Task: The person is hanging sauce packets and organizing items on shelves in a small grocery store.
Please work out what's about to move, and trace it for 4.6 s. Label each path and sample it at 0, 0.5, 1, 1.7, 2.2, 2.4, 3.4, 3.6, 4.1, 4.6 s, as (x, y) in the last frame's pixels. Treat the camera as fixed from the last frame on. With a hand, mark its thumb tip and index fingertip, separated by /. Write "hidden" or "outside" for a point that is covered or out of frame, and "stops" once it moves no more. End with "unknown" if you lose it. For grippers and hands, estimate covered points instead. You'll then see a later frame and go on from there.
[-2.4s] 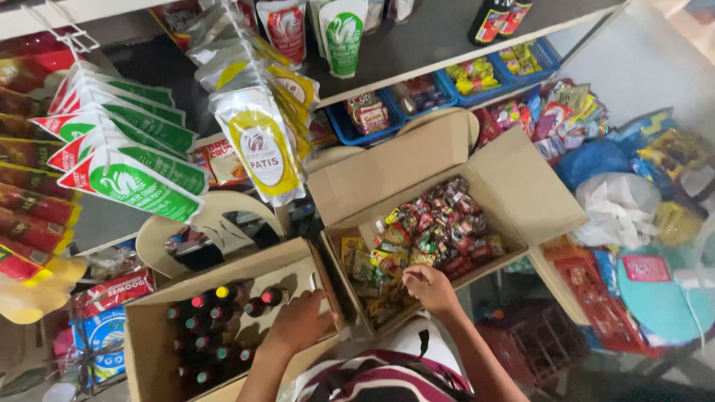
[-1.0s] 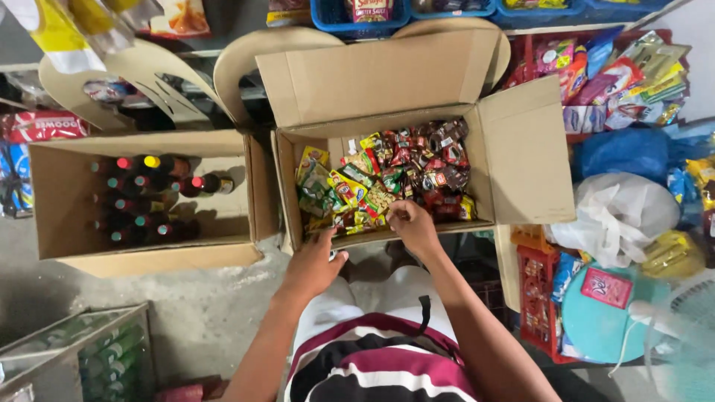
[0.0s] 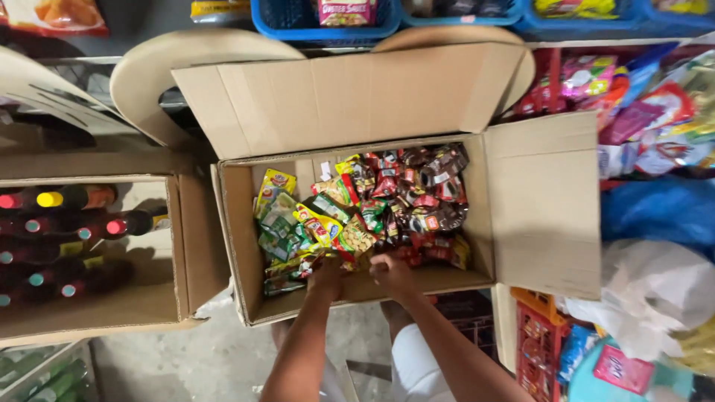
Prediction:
yellow UFC ketchup pouch: hidden (359, 267) (361, 267) outside outside hidden hidden hidden hidden hidden
left hand: (339, 275)/(340, 262) (341, 269)/(342, 272) (346, 275)/(340, 271) outside outside unknown
right hand: (371, 269)/(371, 261) (376, 277)/(377, 270) (380, 279)/(381, 269) outside unknown

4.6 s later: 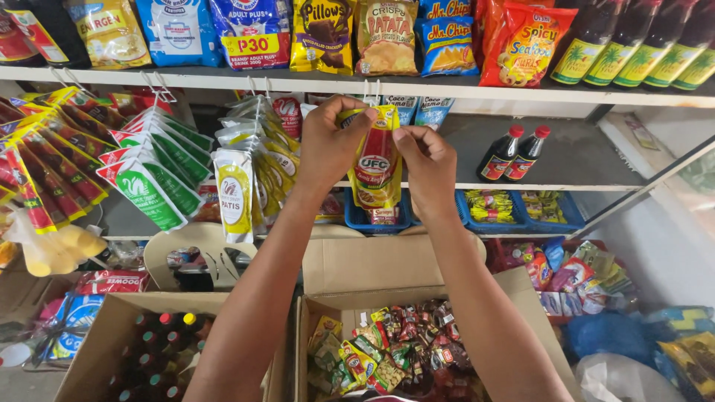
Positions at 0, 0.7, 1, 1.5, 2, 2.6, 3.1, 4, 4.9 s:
yellow UFC ketchup pouch: (375, 159) (375, 160) (371, 159) (365, 147) (362, 136) (361, 138) (361, 137) (386, 155) (386, 155)
left hand: (374, 112)/(367, 113) (380, 111)/(368, 118) (371, 123)/(361, 127) (361, 117)/(343, 107) (347, 126)/(340, 119) (348, 125)/(342, 120) (347, 126)/(341, 120) (369, 204)/(359, 188) (375, 391)/(368, 383)
right hand: (400, 134)/(395, 135) (406, 120)/(397, 128) (392, 130)/(385, 136) (381, 127)/(380, 127) (377, 114)/(378, 105) (379, 112)/(379, 107) (378, 112)/(376, 107) (406, 200)/(406, 190) (401, 396)/(404, 391)

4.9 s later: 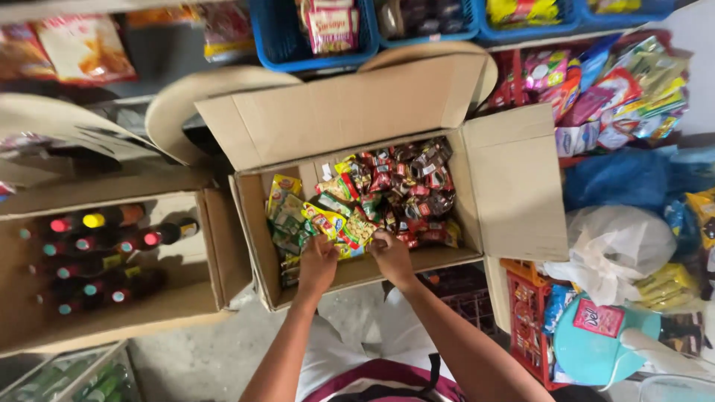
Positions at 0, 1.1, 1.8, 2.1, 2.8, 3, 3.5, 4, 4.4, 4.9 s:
yellow UFC ketchup pouch: (325, 221) (331, 231) (360, 260) (368, 265) (368, 282) (363, 291) (107, 100) hidden outside outside
left hand: (336, 246)/(326, 237) (332, 235)/(329, 218) (351, 255)/(351, 250) (360, 261)/(360, 251) (362, 331)/(362, 314) outside/(324, 363) unknown
right hand: (370, 244)/(373, 235) (357, 250)/(358, 243) (359, 260)/(358, 253) (375, 260)/(374, 254) (407, 303)/(403, 293) (411, 326)/(404, 316) unknown

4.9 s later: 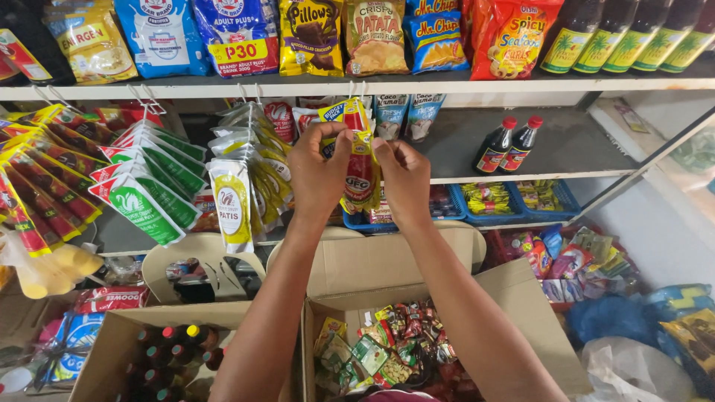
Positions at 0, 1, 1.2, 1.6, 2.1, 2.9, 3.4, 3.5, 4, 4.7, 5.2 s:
yellow UFC ketchup pouch: (359, 175) (362, 127) (363, 122) (358, 145) stops
yellow UFC ketchup pouch: hidden hidden hidden hidden hidden outside outside outside outside (407, 390) (421, 365)
left hand: (348, 132)/(342, 129) (348, 97)/(344, 97) (348, 95)/(344, 92) (351, 192)/(333, 175) (373, 346)/(368, 341) outside outside outside outside outside (415, 352)/(415, 354)
right hand: (378, 142)/(373, 158) (369, 102)/(371, 108) (370, 101)/(372, 103) (399, 174)/(396, 169) (417, 327)/(414, 324) outside outside outside outside (408, 386)/(406, 381) (431, 354)/(428, 353)

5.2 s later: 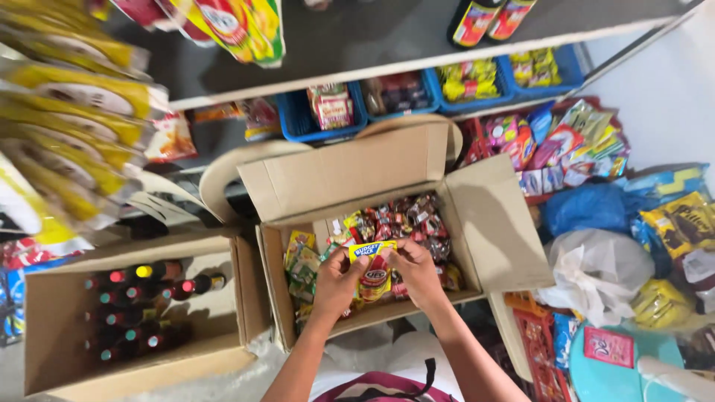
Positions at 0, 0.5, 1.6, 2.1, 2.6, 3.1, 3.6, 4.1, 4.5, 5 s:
yellow UFC ketchup pouch: (373, 269) (368, 254) outside outside outside outside outside (262, 35) stops
left hand: (364, 257)/(366, 256) (358, 236)/(358, 232) outside outside outside outside outside (191, 24)/outside (296, 243)/(286, 230) (331, 290)/(318, 278)
right hand: (386, 252)/(383, 251) (391, 230)/(392, 228) outside outside outside outside outside (308, 35)/(315, 27) (374, 217)/(373, 211) (387, 267)/(388, 264)

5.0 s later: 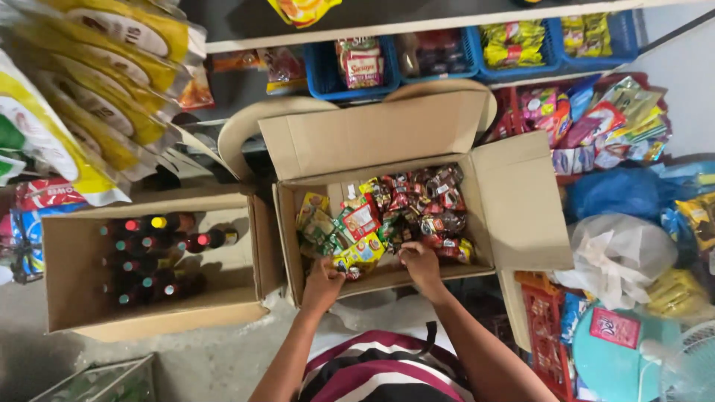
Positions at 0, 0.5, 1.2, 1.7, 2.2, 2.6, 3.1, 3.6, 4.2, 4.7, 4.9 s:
yellow UFC ketchup pouch: (360, 252) (360, 252) (360, 237) (361, 237) (370, 252) (383, 278) (381, 306) (325, 307) (139, 104) (105, 6) (107, 6)
left hand: (341, 273)/(328, 258) (355, 271)/(351, 266) (361, 259)/(355, 245) (357, 259)/(358, 250) (364, 253)/(362, 247) (378, 252)/(374, 250) (377, 245)/(375, 236) (340, 207)/(342, 187) unknown
right hand: (401, 251)/(403, 247) (381, 259)/(383, 254) (368, 260)/(373, 253) (369, 255)/(368, 253) (372, 259)/(375, 256) (386, 251)/(386, 250) (391, 231)/(394, 222) (365, 175)/(365, 172) outside outside outside

